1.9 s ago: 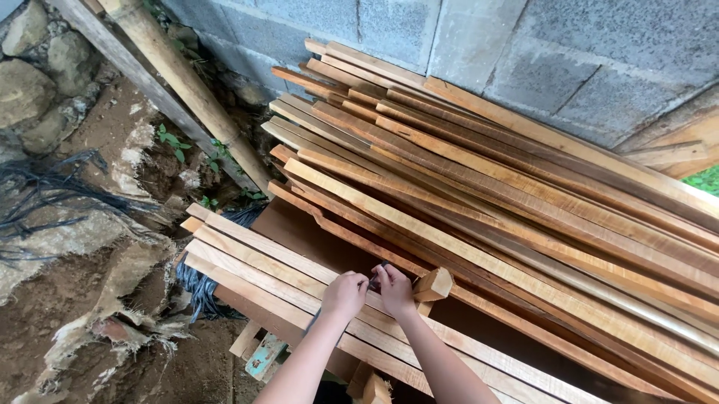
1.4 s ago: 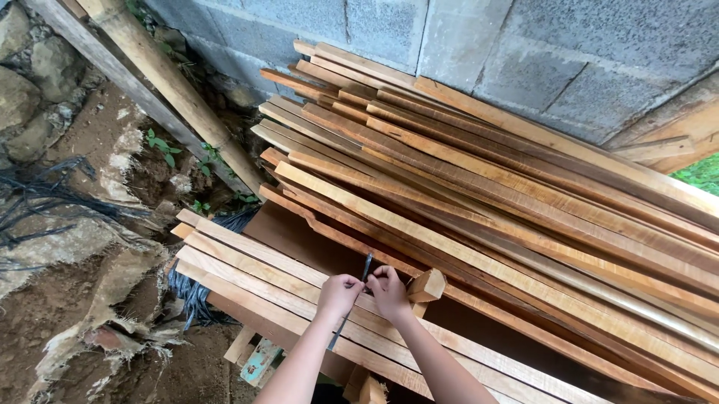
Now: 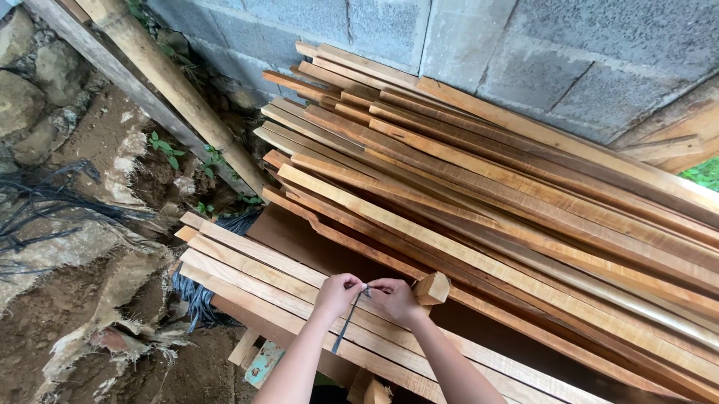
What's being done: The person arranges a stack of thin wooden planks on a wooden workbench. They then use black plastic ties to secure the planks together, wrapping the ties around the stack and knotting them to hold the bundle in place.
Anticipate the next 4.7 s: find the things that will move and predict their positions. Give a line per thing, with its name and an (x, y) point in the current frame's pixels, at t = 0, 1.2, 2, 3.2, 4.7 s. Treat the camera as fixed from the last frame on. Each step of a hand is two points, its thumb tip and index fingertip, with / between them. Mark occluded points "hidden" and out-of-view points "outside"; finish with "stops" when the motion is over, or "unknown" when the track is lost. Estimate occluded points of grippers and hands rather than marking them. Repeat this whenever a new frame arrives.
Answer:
left hand: (362, 290)/(362, 289) (355, 308)/(356, 326) (354, 305)/(354, 326) (363, 301)/(365, 315) (357, 299)/(359, 317)
right hand: (370, 295)/(367, 286) (378, 275)/(371, 281) stops

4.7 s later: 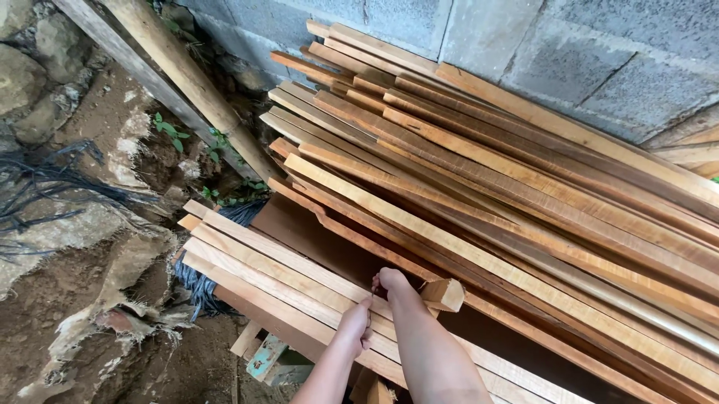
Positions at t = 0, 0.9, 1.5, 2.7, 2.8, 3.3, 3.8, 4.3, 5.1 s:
black plastic tie: (372, 296) (373, 294) (374, 290) (364, 303) (365, 305) (365, 316) (369, 305) (366, 291) (366, 292)
left hand: (366, 296)/(367, 316) (365, 298)/(376, 314) (366, 296)/(377, 318) (361, 317)/(372, 310) (357, 319)/(369, 324) (355, 356)/(362, 377) (312, 287)/(313, 296) (354, 237)/(349, 221) (359, 283)/(361, 270)
right hand: (382, 273)/(375, 277) (381, 273)/(373, 277) (374, 290)/(370, 293) (374, 278)/(370, 286) (376, 277)/(372, 285) (377, 276)/(373, 285) (372, 277)/(368, 278) (365, 277)/(363, 286) (369, 277)/(367, 286)

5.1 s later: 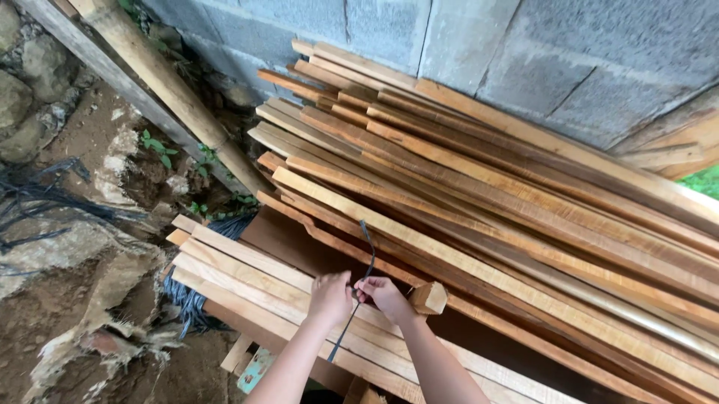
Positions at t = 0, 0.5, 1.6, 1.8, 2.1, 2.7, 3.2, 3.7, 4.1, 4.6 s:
left hand: (348, 290)/(350, 277) (355, 288)/(353, 292) (357, 290)/(356, 293) (356, 293)/(355, 294) (345, 286)/(343, 287) (358, 288)/(355, 286) (364, 298)/(358, 299) (367, 299)/(363, 300) (324, 313)/(276, 313) (309, 332)/(324, 331)
right hand: (358, 283)/(356, 292) (358, 282)/(358, 290) (356, 303)/(361, 302) (367, 298)/(367, 297) (371, 319)/(379, 321) (363, 293)/(363, 289) (361, 268)/(355, 277) (365, 265)/(359, 270) (342, 306)/(360, 310) (339, 309)/(362, 321)

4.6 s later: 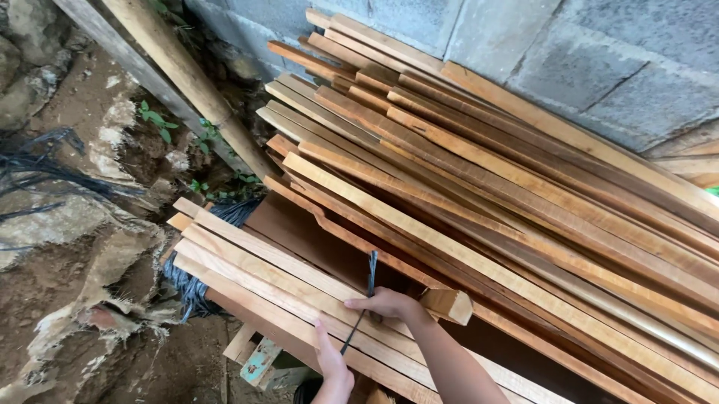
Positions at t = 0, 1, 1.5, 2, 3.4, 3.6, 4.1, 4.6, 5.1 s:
black plastic tie: hidden hidden hidden (224, 295) (292, 320) (346, 315) (436, 377) (438, 378) (467, 399)
bundle of pale thin wooden planks: (377, 337) (464, 361) stops
left hand: (313, 326)/(328, 324) (334, 315)/(296, 285) (262, 317)/(257, 296) (196, 295)/(200, 283) (237, 306)/(237, 299) (286, 330)/(292, 324) (355, 356)/(360, 347) (351, 355)/(357, 344) (365, 356)/(364, 359)
right hand: (347, 305)/(369, 317) (359, 297)/(379, 254) (266, 306)/(276, 284) (229, 289)/(235, 289) (292, 332)/(294, 334) (344, 325)/(351, 329) (438, 392)/(440, 372) (439, 389)/(439, 370) (463, 395)/(450, 382)

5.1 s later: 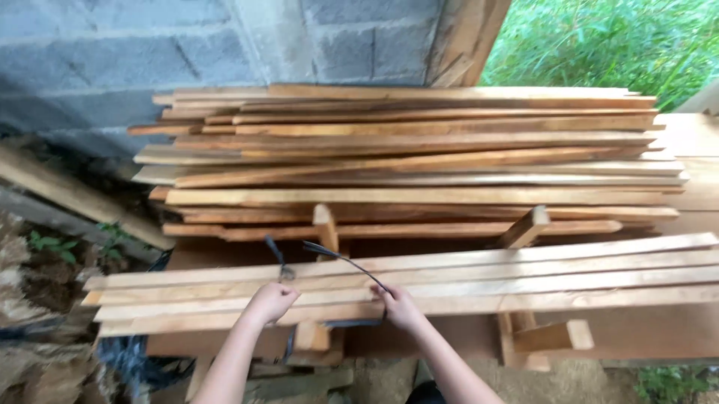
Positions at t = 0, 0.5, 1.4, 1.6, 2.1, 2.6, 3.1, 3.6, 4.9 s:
black plastic tie: (385, 291) (479, 298) (496, 302) (499, 306) (504, 307) (479, 316) (464, 267) (462, 269) (471, 349)
bundle of pale thin wooden planks: (416, 285) (416, 285) (402, 307) (407, 306) (418, 307) (427, 304) (418, 302) stops
left hand: (293, 298)/(296, 304) (458, 270)/(437, 255) (459, 265)/(440, 270) (462, 268)/(441, 274) (466, 306)/(443, 266) (446, 334)/(456, 265) (455, 333)/(457, 270) (458, 334)/(454, 274) (473, 320)/(454, 273)
right hand: (380, 289)/(371, 288) (484, 308)/(474, 329) (488, 301)/(473, 306) (489, 306)/(473, 310) (495, 312)/(474, 318) (475, 317)/(472, 343) (466, 266)/(472, 278) (466, 275)/(463, 282) (462, 341)/(460, 336)

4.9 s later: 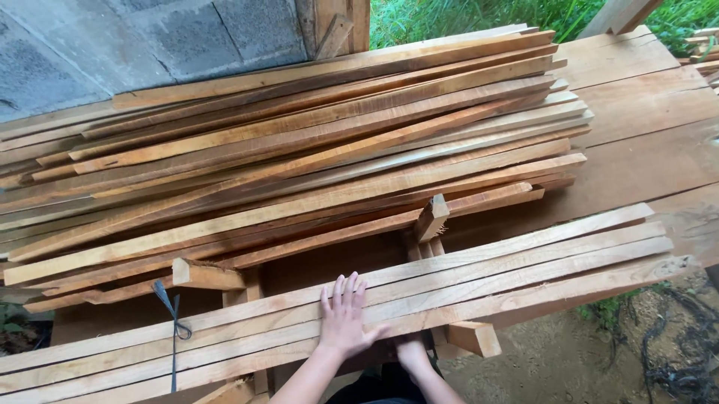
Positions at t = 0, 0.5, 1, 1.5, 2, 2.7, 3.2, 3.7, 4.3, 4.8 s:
black plastic tie: (404, 340) (394, 294) (384, 251) (380, 251) (381, 246) (376, 253) (377, 257) stops
bundle of pale thin wooden planks: (331, 319) (361, 304) (373, 299) stops
left hand: (388, 325)/(359, 280) (367, 267)/(354, 275) (387, 253)/(386, 262) (377, 247)/(380, 254) (379, 241)/(384, 243) (378, 253)/(381, 254) (377, 251)/(377, 263) (376, 261)/(379, 266) stops

